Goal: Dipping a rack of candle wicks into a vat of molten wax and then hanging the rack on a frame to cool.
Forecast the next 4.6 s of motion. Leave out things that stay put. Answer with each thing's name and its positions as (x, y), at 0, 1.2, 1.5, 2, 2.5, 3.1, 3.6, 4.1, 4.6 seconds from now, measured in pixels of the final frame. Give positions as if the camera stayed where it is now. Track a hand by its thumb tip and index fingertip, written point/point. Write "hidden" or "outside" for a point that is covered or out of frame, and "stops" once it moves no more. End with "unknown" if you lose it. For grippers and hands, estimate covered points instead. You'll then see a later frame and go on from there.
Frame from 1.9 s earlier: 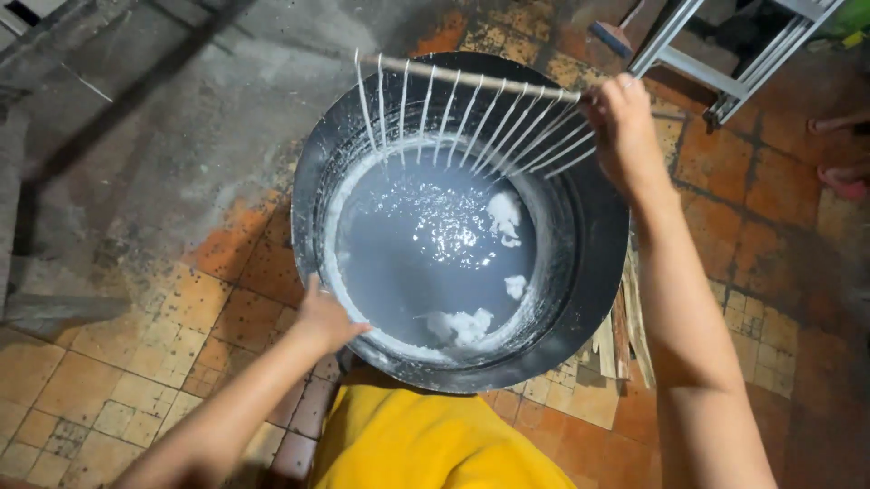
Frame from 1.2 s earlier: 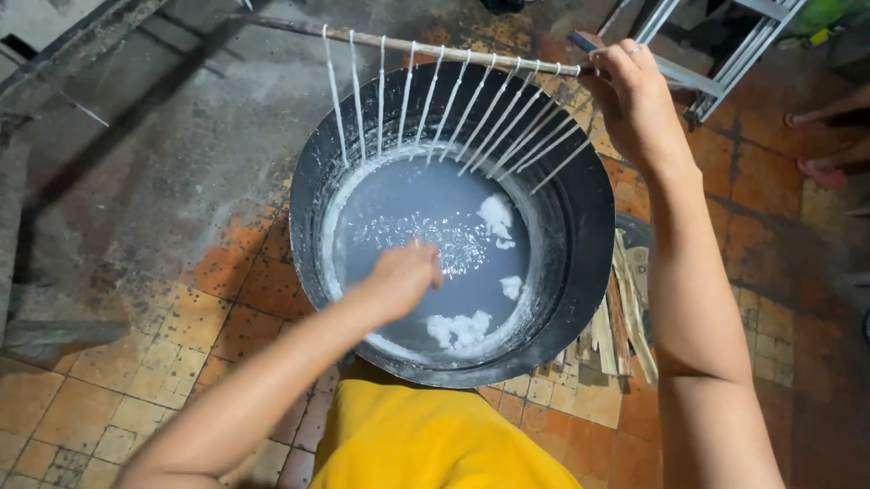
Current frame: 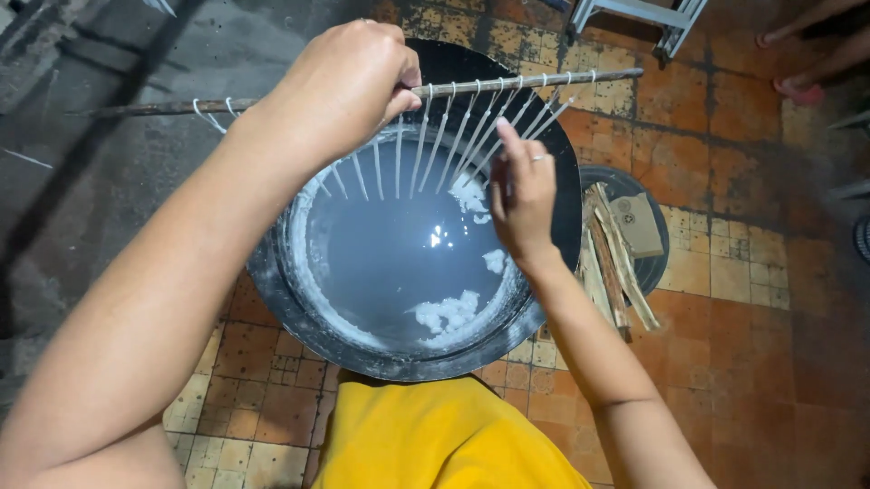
rod with hanging candle wicks: (387, 95) (403, 121) (396, 128) (393, 125) (380, 189) (390, 242) (377, 199) (356, 105) (322, 90)
left hand: (412, 101)/(404, 91) (426, 125)/(421, 123) (425, 134)/(419, 131) (407, 133)/(398, 128) (389, 182)/(388, 185) (399, 233)/(398, 238) (380, 195)/(378, 199) (354, 115)/(340, 116) (331, 96)/(318, 90)
right hand: (506, 160)/(502, 125) (553, 126)/(562, 99) (536, 132)/(535, 110) (554, 134)/(568, 94) (487, 234)/(491, 228) (475, 261)/(475, 260) (502, 254)/(494, 225) (521, 122)/(533, 89) (466, 50)/(479, 42)

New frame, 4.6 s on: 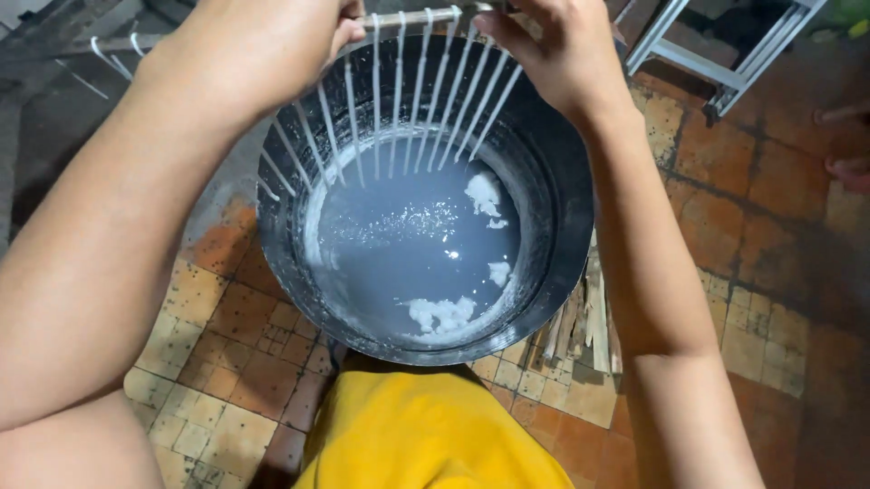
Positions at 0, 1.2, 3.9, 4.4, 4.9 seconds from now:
rod with hanging candle wicks: (347, 26) (380, 124) hidden hidden hidden
left hand: (354, 35)/(344, 29) (393, 131)/(390, 128) unknown
right hand: (487, 16)/(498, 8) (479, 108)/(479, 69) (199, 279)/(195, 251) (276, 178)/(279, 172) (263, 146)/(270, 145)

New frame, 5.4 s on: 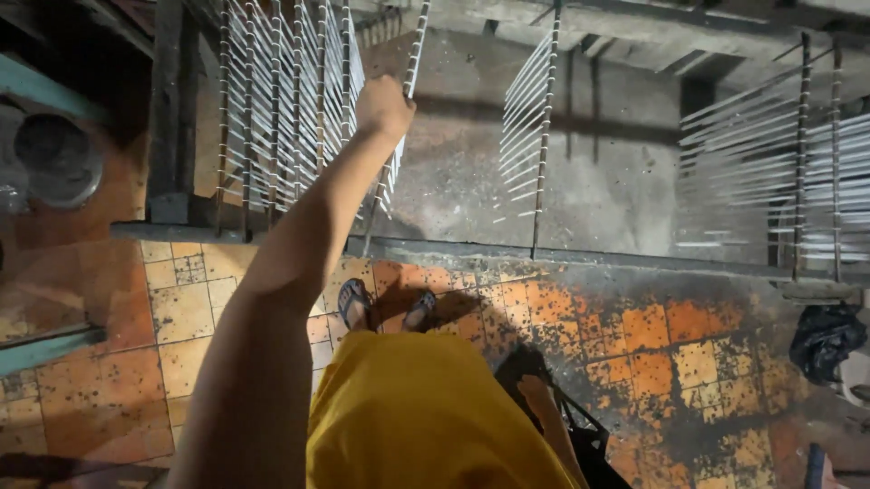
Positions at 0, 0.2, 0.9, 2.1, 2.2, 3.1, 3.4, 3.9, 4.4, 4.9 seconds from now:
rod with hanging candle wicks: (401, 115) (385, 115) (367, 125) (359, 113) (359, 113) hidden hidden hidden hidden hidden
rod with hanging candle wicks: (546, 129) (546, 129) (546, 129) (530, 131) (534, 141) outside outside outside outside outside
left hand: (413, 104)/(400, 104) (398, 107)/(381, 108) (366, 117)/(362, 114) (533, 161)/(524, 156) (537, 162)/(527, 157) outside outside outside outside outside
right hand: (517, 383)/(522, 376) (518, 382)/(518, 375) (516, 390)/(514, 375) (526, 382)/(529, 389) (519, 384)/(526, 379) outside outside outside outside outside

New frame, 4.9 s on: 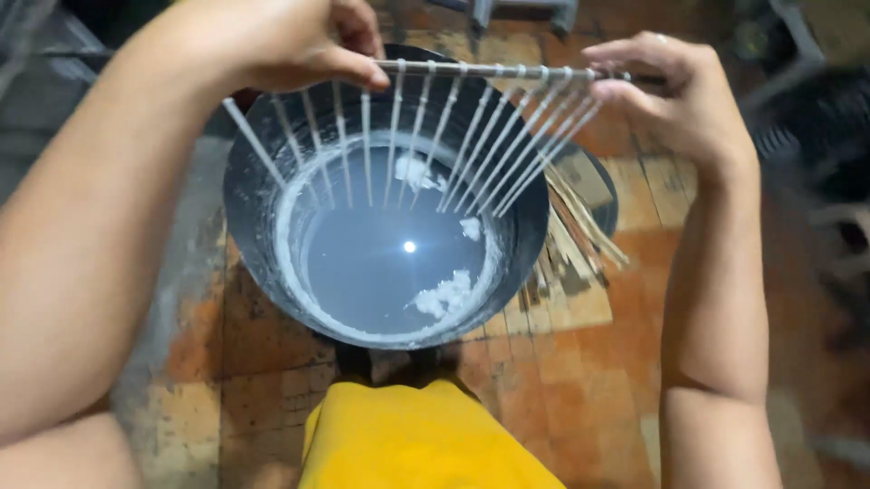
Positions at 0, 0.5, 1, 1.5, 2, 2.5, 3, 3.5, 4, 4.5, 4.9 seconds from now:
rod with hanging candle wicks: (383, 65) (390, 61) (373, 117) (374, 225) (385, 260) (379, 260) (379, 260) (381, 224) (387, 198) (383, 200) (390, 203)
left hand: (384, 95)/(376, 84) (400, 79)/(383, 72) (376, 129)/(370, 119) (362, 229)/(361, 230) (373, 262)/(372, 263) (369, 265)/(367, 264) (370, 266)/(367, 263) (363, 228)/(361, 228) (374, 211)/(368, 207) (378, 208)/(368, 199) outside
right hand: (591, 99)/(589, 66) (594, 37)/(587, 30) (517, 92)/(514, 88) (448, 206)/(448, 202) (448, 240)/(450, 237) (444, 244)/(445, 239) (443, 242)/(444, 238) (450, 208)/(450, 208) (451, 186)/(445, 162) (442, 193)/(437, 187) (446, 200)/(443, 195)

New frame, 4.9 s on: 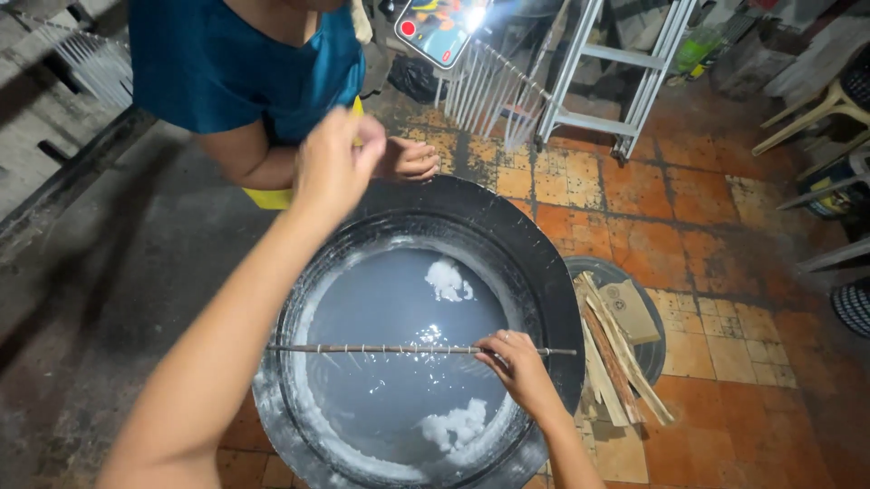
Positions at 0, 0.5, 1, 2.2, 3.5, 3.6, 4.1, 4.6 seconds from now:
rod with hanging candle wicks: (415, 349) (424, 350) (423, 351) (427, 354) (423, 359) (420, 362) stops
left hand: (375, 145)/(377, 147) (390, 29)/(399, 15) (394, 34)/outside unknown
right hand: (474, 360)/(473, 351) (484, 359)/(482, 354) (485, 360)/(483, 354) (488, 363)/(485, 360) (482, 368)/(479, 364) (480, 369)/(477, 366) (481, 377)/(479, 371) (486, 378)/(483, 371)

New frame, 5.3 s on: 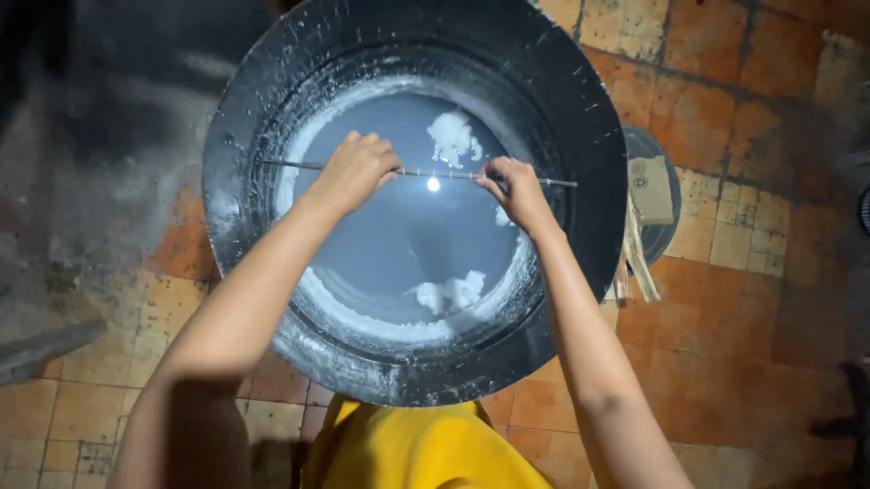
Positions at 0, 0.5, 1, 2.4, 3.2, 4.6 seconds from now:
rod with hanging candle wicks: (419, 173) (400, 224) (399, 234) (349, 168) (384, 191) (391, 233)
left hand: (394, 178)/(393, 173) (381, 220)/(381, 225) (384, 230)/(382, 238) (354, 183)/(341, 145) (386, 208)/(376, 181) (380, 227)/(379, 232)
right hand: (476, 182)/(483, 178) (440, 229)/(445, 223) (437, 241)/(442, 235) (518, 195)/(521, 191) (511, 223)/(506, 193) (429, 239)/(432, 228)

